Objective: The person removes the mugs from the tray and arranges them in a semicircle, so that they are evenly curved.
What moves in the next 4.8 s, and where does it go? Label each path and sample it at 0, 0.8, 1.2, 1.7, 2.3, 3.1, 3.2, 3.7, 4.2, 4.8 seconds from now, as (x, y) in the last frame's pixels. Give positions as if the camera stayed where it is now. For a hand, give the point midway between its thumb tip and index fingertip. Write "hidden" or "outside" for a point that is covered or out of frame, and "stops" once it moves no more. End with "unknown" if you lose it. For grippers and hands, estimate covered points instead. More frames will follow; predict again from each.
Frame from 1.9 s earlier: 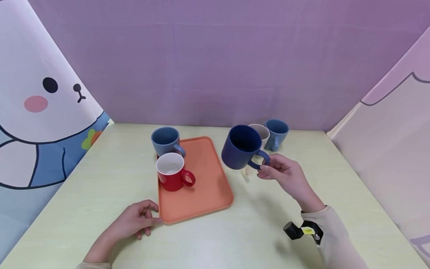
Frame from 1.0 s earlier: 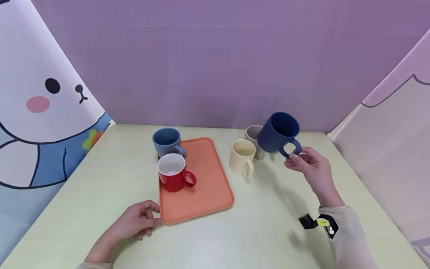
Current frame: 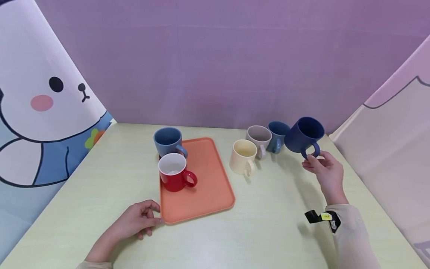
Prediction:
navy blue mug: (304, 135) (301, 146) (298, 148) stops
right hand: (307, 155) (305, 162) (303, 163) (300, 164) (299, 164) (305, 157) (302, 157) (280, 155) (250, 164) (209, 182)

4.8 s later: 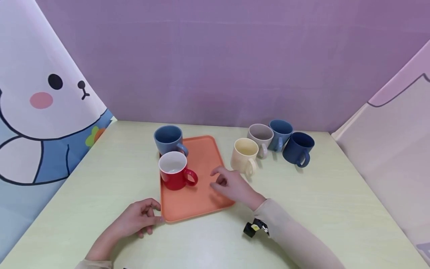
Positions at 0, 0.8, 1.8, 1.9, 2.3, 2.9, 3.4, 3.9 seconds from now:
red mug with white interior: (173, 170) (173, 170) (176, 172) (177, 171) (185, 166) (201, 158) (220, 152) hidden
right hand: (209, 182) (188, 183) (190, 187) (191, 187) (198, 183) (213, 179) (231, 173) unknown

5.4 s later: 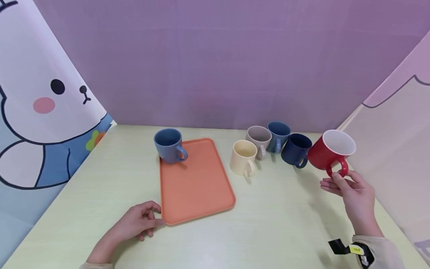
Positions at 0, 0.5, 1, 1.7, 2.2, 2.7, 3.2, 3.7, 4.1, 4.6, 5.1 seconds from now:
red mug with white interior: (331, 150) (331, 159) (320, 165) (317, 168) (315, 167) stops
right hand: (332, 172) (331, 176) (321, 180) (314, 185) (309, 182) (308, 181) (316, 186) (298, 178) (274, 167) (234, 166) (208, 164)

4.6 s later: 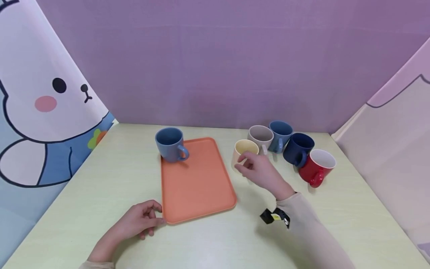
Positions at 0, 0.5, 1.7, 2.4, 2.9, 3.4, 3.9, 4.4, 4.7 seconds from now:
wide slate blue mug: (170, 144) (170, 144) (170, 144) (174, 148) (179, 147) (189, 140) (220, 133) (260, 137) (282, 146)
right hand: (235, 166) (209, 164) (181, 157) (181, 161) (187, 162) (199, 160) (229, 156) (268, 163) (289, 175)

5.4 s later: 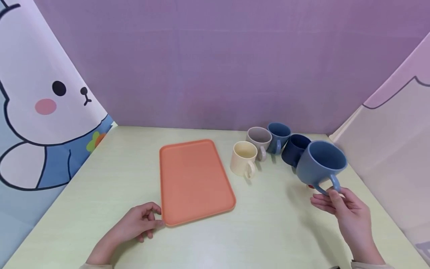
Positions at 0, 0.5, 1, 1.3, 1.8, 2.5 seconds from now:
wide slate blue mug: (320, 164) (339, 175) (345, 186) (338, 191) (333, 191) (328, 189)
right hand: (326, 192) (341, 200) (345, 206) (337, 208) (323, 209) (300, 204)

